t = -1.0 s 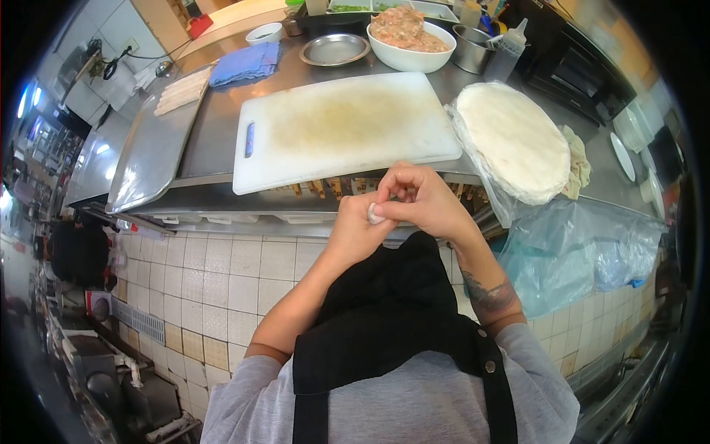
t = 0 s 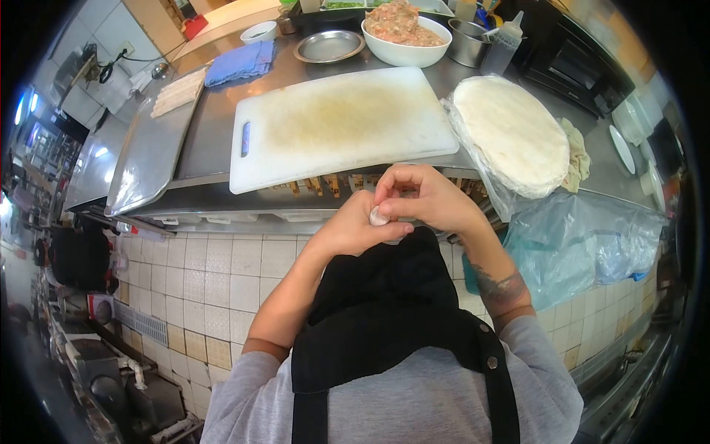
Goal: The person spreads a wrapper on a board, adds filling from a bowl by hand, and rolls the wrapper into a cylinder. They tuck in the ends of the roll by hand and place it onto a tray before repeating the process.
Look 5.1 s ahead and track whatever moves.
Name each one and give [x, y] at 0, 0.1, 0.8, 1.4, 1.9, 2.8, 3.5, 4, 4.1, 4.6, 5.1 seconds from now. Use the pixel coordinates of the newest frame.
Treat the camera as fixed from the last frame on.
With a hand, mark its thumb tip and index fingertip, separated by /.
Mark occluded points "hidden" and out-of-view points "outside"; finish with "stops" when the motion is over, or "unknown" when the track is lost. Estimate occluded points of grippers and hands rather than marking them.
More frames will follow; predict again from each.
filled spring roll: [378, 216] [379, 217] [355, 202] [371, 204] [374, 212] [366, 208] [362, 213] [356, 212] [333, 205] [187, 185] [169, 93]
left hand: [407, 230]/[398, 228] [408, 227]/[403, 221] [283, 178]/[310, 168] [408, 217]/[407, 215] [408, 215]/[402, 213] [406, 212]/[394, 217] [394, 209]/[390, 200] [391, 207]/[375, 210] [386, 198]/[371, 207] [301, 133]/[276, 131] [148, 84]/[158, 84]
right hand: [378, 220]/[382, 207] [377, 216]/[382, 206] [405, 240]/[389, 193] [391, 213]/[380, 194] [382, 202]/[375, 196] [385, 217]/[378, 192] [371, 202]/[383, 197] [368, 199]/[379, 188] [375, 206]/[376, 178] [320, 212]/[315, 187] [435, 186]/[430, 148]

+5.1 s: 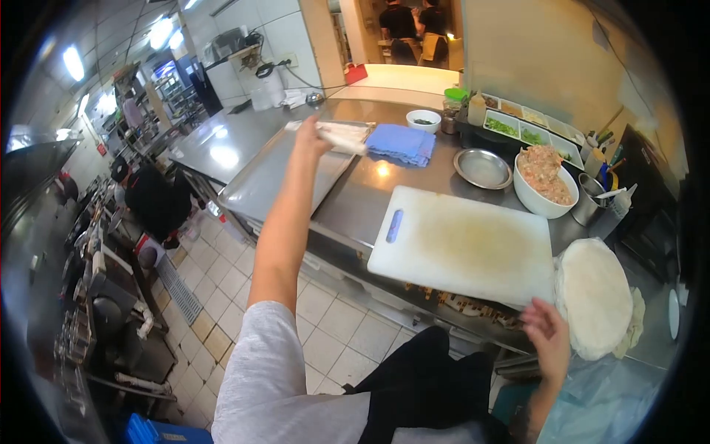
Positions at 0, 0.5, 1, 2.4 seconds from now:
filled spring roll: [338, 140] [331, 151] [333, 152] [398, 176]
left hand: [316, 116]/[325, 121] [329, 140]/[322, 144] [323, 140]/[314, 143] [577, 328]/[584, 321]
right hand: [525, 332]/[534, 300] [533, 350]/[538, 333] [529, 360]/[535, 341] [592, 317]/[595, 314]

